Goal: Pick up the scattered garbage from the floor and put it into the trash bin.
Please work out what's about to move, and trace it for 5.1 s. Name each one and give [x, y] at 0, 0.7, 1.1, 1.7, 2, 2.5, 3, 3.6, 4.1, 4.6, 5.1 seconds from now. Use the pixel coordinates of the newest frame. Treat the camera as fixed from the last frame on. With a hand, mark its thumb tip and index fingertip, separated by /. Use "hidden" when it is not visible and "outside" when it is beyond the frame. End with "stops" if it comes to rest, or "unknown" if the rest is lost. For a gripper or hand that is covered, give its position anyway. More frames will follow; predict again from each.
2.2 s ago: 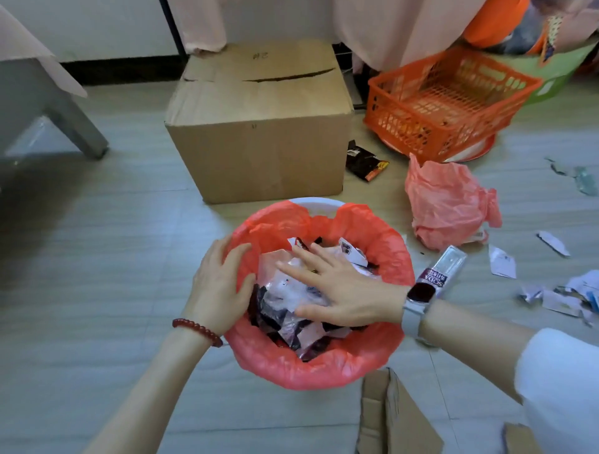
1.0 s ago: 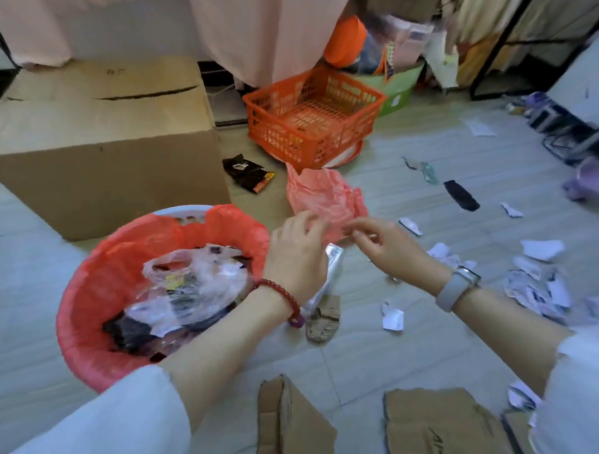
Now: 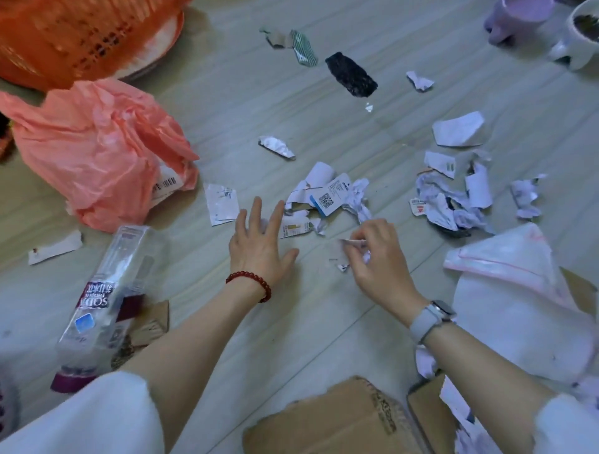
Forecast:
bunch of crumpled white paper scraps: [339, 198] [332, 195] [342, 229] [368, 258] [328, 289] [312, 204] [307, 253] [297, 277] [295, 315] outside outside
white paper label: [222, 203] [222, 203] [222, 203] [222, 203] [222, 203] [222, 203] [222, 202] [232, 227] [210, 296] hidden hidden
left hand: [292, 245]/[276, 199] [276, 258]/[282, 233] [260, 255]/[248, 221] [321, 260]/[324, 256] [288, 268]/[288, 273] [222, 262]/[238, 259] [241, 217]/[214, 203] [227, 244]/[230, 238] [210, 299]/[213, 294] unknown
right hand: [345, 243]/[349, 247] [338, 189]/[335, 187] [344, 224]/[342, 211] [361, 252]/[357, 242] [335, 279]/[331, 273] [314, 184]/[309, 175] [305, 238]/[319, 225] [298, 272]/[307, 259] [285, 305]/[290, 298] outside unknown

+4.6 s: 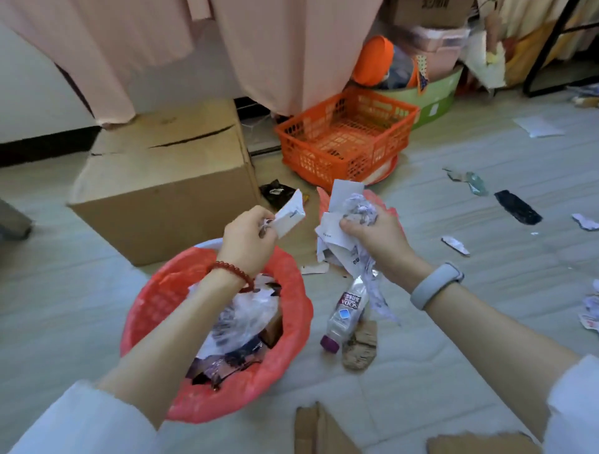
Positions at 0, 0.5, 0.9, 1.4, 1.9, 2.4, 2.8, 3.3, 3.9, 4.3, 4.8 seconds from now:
bunch of crumpled white paper scraps: [346, 229] [252, 264] [222, 308] [220, 323] [238, 307] stops
white paper label: [287, 214] [128, 340] [128, 340] hidden hidden hidden hidden hidden hidden hidden hidden
left hand: [266, 224]/[272, 217] [176, 290]/[186, 278] [168, 313]/[163, 293] [177, 297]/[174, 277] [428, 330]/[431, 313] outside outside outside outside outside outside
right hand: [341, 224]/[339, 214] [243, 247]/[238, 243] [219, 321]/[201, 277] [204, 327]/[194, 304] [501, 328]/[482, 328] outside outside outside outside outside outside

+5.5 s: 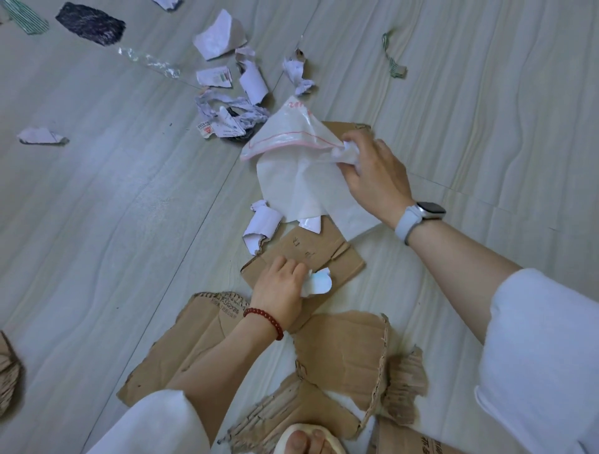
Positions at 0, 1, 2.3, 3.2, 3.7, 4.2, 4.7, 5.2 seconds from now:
white plastic pouch with red stripe: [299, 161] [364, 175] [139, 234] hidden outside outside outside outside
bunch of torn white paper pieces: [316, 282] [273, 220] outside outside hidden hidden hidden hidden
left hand: [288, 301]/[297, 286] [250, 239]/[263, 209] outside outside outside unknown
right hand: [344, 157]/[347, 136] [391, 162]/[395, 156] [163, 239]/[133, 221] unknown

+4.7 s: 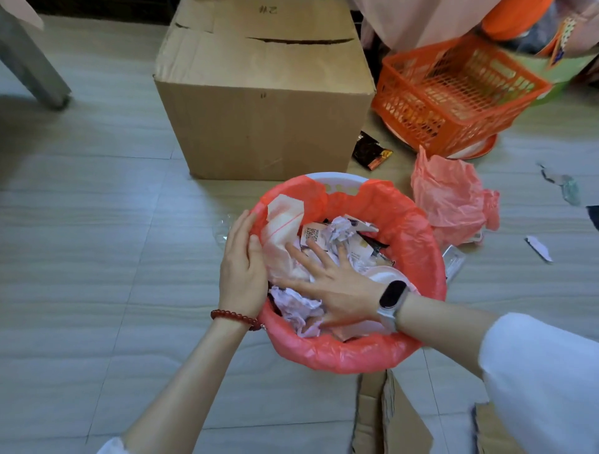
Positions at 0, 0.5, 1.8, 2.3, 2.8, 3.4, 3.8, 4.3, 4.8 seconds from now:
white plastic pouch with red stripe: [304, 257] [305, 275] [431, 277] stops
small clear plastic piece: [223, 230] [223, 230] [223, 230] [237, 229] [196, 262] [436, 232] hidden hidden hidden
left hand: [251, 233]/[260, 207] [252, 246]/[263, 206] [201, 268]/[188, 249] [247, 242]/[246, 216] [219, 261]/[200, 240] [466, 253]/[437, 201] [480, 275]/[449, 247] unknown
right hand: [299, 328]/[272, 273] [308, 332]/[277, 291] [242, 301]/[249, 261] [254, 330]/[260, 277] [262, 285]/[265, 274] [490, 217]/[469, 206] [555, 296]/[531, 268] unknown

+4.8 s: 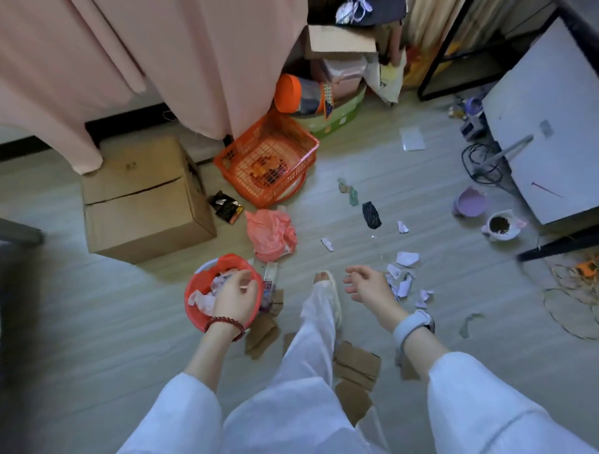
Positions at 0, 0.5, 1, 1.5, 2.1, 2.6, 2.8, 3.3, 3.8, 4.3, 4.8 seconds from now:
black plastic scrap: [372, 215] [372, 215] [372, 215] [372, 215] [368, 212] [394, 223] [392, 224] [424, 257] [403, 289] stops
green striped wrapper: [351, 194] [351, 194] [351, 194] [351, 194] [351, 198] [357, 202] [365, 206] [392, 242] [397, 269] [380, 255] [382, 242]
narrow silvery white scrap: [327, 244] [327, 244] [327, 244] [331, 242] [362, 216] [388, 220] [388, 223] [421, 246] [401, 282] stops
folded white paper piece: [407, 258] [407, 258] [407, 258] [407, 258] [407, 258] [407, 258] [407, 258] [407, 258] [411, 267] [391, 260] [381, 266]
left hand: [252, 280]/[255, 275] [289, 195]/[285, 196] [301, 244]/[298, 242] [312, 226]/[311, 221] [354, 199]/[351, 185] [354, 198]/[360, 193] [361, 202]/[370, 198] [388, 237]/[398, 239] [404, 265]/[409, 258] [381, 253]/[396, 253] [376, 255]/[377, 256]
right hand: [353, 274]/[343, 271] [356, 184]/[349, 184] [325, 228]/[324, 225] [329, 237]/[330, 239] [368, 216]/[368, 216] [394, 221]/[395, 223] [386, 220]/[393, 226] [425, 249]/[428, 248] [404, 285]/[413, 281] [402, 283]/[408, 287] [402, 283]/[408, 285]

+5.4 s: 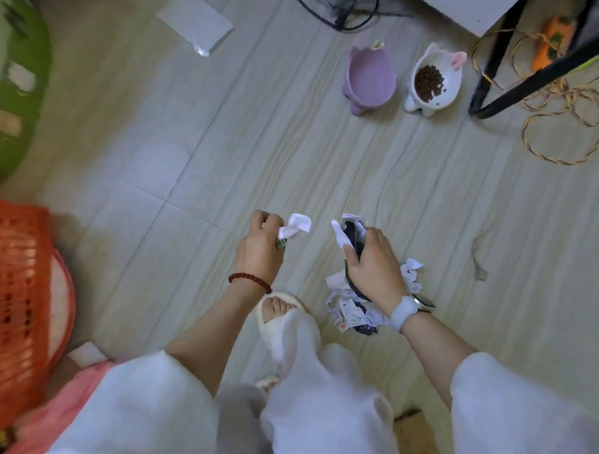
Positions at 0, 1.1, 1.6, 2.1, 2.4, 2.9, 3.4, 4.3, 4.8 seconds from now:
pink plastic bag: [61, 407] [61, 407] [61, 407] [61, 407] [104, 429] outside outside outside outside
black plastic scrap: [354, 248] outside outside outside outside outside outside hidden hidden
green striped wrapper: [281, 243] outside outside outside outside outside outside hidden hidden
narrow silvery white scrap: [341, 236] outside hidden hidden hidden hidden hidden hidden hidden
folded white paper piece: [296, 225] outside outside outside outside outside outside hidden hidden
left hand: [273, 240]/[277, 235] outside outside outside outside outside outside outside outside
right hand: [348, 241]/[361, 238] outside outside outside [83, 430]/[56, 391] outside outside outside outside

